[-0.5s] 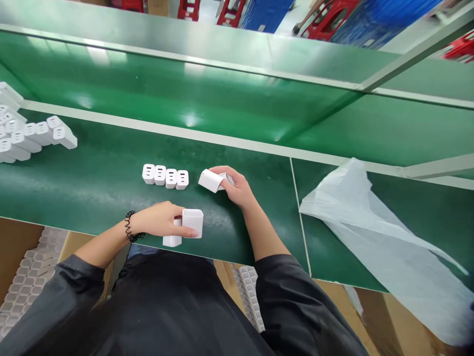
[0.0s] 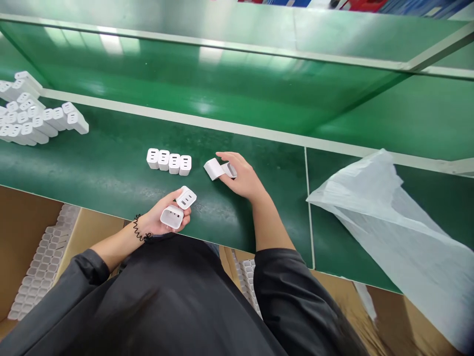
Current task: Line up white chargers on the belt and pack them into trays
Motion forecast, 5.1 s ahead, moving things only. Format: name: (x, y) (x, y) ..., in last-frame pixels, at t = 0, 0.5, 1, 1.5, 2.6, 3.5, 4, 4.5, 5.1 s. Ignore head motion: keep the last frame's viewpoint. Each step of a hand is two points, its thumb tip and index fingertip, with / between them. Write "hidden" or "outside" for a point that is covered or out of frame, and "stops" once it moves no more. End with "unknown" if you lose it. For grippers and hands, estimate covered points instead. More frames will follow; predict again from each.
white charger: (172, 217) (175, 224) (172, 198) (193, 194) stops
white charger: (186, 198) (194, 190) (188, 202) (205, 200) stops
white charger: (213, 169) (212, 169) (212, 169) (212, 169) (207, 165) (203, 172) stops
white charger: (229, 170) (229, 168) (229, 168) (229, 168) (233, 168) (225, 168) (218, 171) stops
left hand: (182, 188)/(184, 210) (182, 192)/(187, 218) (172, 212)/(181, 179) (180, 214)/(194, 189) (205, 168)/(217, 155) (203, 181)/(207, 161) (201, 180)/(205, 163) stops
right hand: (221, 174)/(216, 155) (194, 199)/(190, 187) (192, 207)/(182, 194) (221, 173)/(221, 155) (224, 173)/(230, 144) (221, 173)/(216, 158) (217, 181)/(214, 162) (214, 181)/(213, 162) (219, 178)/(213, 159)

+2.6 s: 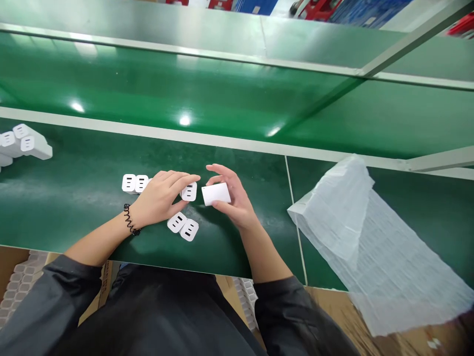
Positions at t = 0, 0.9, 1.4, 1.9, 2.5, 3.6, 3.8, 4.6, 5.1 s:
white charger: (216, 194) (208, 192) (201, 195) (199, 195) (203, 195) (197, 197) stops
left hand: (187, 194)/(198, 180) (187, 205)/(189, 183) (185, 204)/(187, 185) (185, 205)/(188, 186) (185, 203)/(187, 188) (175, 237)/(183, 214) (171, 234)/(180, 214) (179, 244)/(174, 215) (195, 229)/(194, 227)
right hand: (208, 201)/(210, 167) (204, 199)/(198, 179) (201, 207)/(196, 185) (198, 207)/(195, 186) (203, 202)/(194, 183) (193, 245)/(186, 219) (185, 243)/(185, 218) (204, 213)/(203, 196) (190, 205)/(182, 190)

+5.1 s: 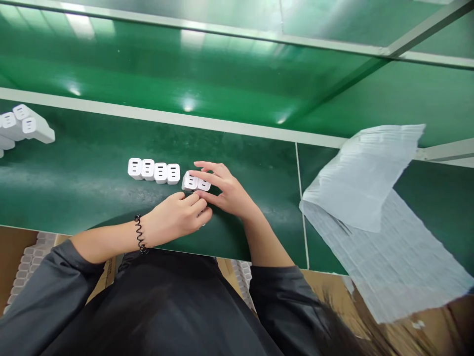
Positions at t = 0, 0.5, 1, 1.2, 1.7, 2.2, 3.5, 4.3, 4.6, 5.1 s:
white charger: (185, 203) (183, 195) (182, 186) (183, 184) (185, 179) (184, 180) (185, 172) (166, 143) (159, 143) (160, 144)
white charger: (198, 206) (196, 199) (194, 181) stops
white charger: (190, 181) (214, 188) (210, 189) (210, 192) (213, 189) (210, 183) (212, 178) (208, 176) (208, 168) (197, 160)
white charger: (204, 183) (229, 188) (224, 190) (224, 190) (225, 191) (222, 188) (223, 183) stops
left hand: (201, 214)/(201, 212) (192, 199)/(199, 187) (184, 202)/(201, 160) (181, 195)/(193, 161) (184, 188)/(194, 165) (188, 194)/(198, 163) (190, 183)/(197, 153) (166, 147)/(176, 126) (156, 151)/(161, 125) (157, 150)/(161, 133)
right hand: (197, 190)/(189, 174) (217, 196)/(208, 182) (203, 203)/(200, 172) (192, 200)/(192, 177) (204, 202)/(200, 172) (203, 195)/(201, 169) (215, 196)/(211, 168) (208, 182)/(204, 166) (207, 179)/(207, 157) (196, 168)/(195, 146)

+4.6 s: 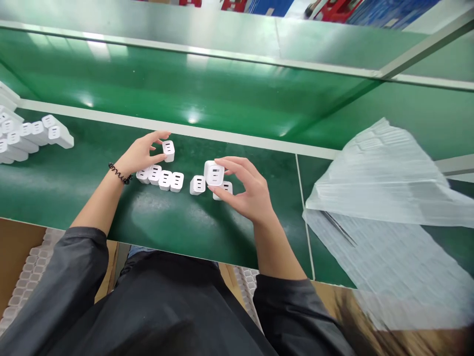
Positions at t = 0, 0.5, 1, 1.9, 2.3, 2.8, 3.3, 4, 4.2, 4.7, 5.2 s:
white charger: (214, 173) (207, 166) (213, 170) (226, 174) (221, 171) (213, 176) (212, 177) (212, 186) stops
left hand: (166, 157)/(171, 135) (166, 157)/(170, 142) (168, 158)/(173, 146) stops
right hand: (213, 184)/(213, 163) (202, 173)/(202, 152) (206, 175)/(208, 156) (215, 175)/(225, 155) (218, 174)/(223, 156) (216, 185)/(212, 165) (219, 171)/(211, 167) (217, 181)/(211, 181) (216, 181)/(211, 181) (219, 172)/(211, 180) (219, 170)/(213, 178)

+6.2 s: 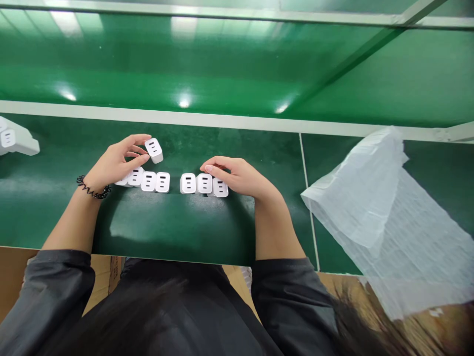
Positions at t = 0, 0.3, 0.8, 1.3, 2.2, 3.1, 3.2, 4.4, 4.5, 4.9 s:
white charger: (122, 180) (122, 180) (122, 180) (122, 180) (121, 178) (121, 179) (122, 179) (123, 162) stops
left hand: (148, 157)/(151, 138) (148, 158)/(151, 140) (144, 155)/(146, 135) (126, 146)/(128, 141) (130, 197)/(139, 163) (121, 193)/(135, 172) (121, 191)/(135, 170) (126, 168)/(121, 161) (125, 170)/(121, 162) (124, 168)/(128, 156)
right hand: (206, 167)/(202, 173) (206, 167)/(202, 173) (204, 172)/(201, 173) (195, 197)/(189, 175) (184, 193)/(179, 166) (137, 185)/(134, 169) (136, 187)/(132, 170) (138, 175)/(135, 164) (137, 177)/(136, 168) (140, 181)/(139, 170)

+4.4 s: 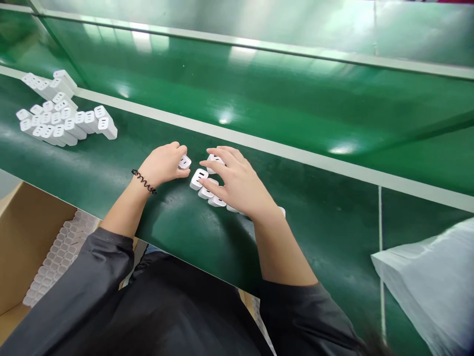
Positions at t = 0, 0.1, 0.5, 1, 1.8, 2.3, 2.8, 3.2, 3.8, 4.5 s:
white charger: (214, 161) (214, 161) (214, 161) (214, 161) (212, 157) (202, 179) (203, 184) (203, 184) (204, 183) (209, 156)
white charger: (184, 162) (186, 163) (188, 162) (186, 173) hidden hidden (170, 150) stops
white charger: (199, 178) (199, 178) (199, 178) (199, 178) (181, 148) (181, 153) (182, 150) (182, 150) (182, 150) hidden
white charger: (207, 190) (207, 190) (207, 190) (207, 190) (192, 148) (193, 152) (195, 149) (195, 149) (195, 149) hidden
left hand: (186, 168)/(182, 161) (185, 169)/(182, 162) (185, 168)/(191, 158) (188, 195)/(206, 166) (197, 162)/(194, 143) (197, 159)/(195, 134) (202, 206)/(212, 161) (204, 196)/(213, 171) (204, 190)/(214, 175) (209, 166)/(214, 146)
right hand: (203, 178)/(199, 167) (201, 180)/(199, 171) (200, 184)/(199, 173) (225, 177)/(219, 172) (222, 168)/(211, 156) (204, 183)/(198, 168) (273, 226)/(272, 192) (261, 222)/(257, 196) stops

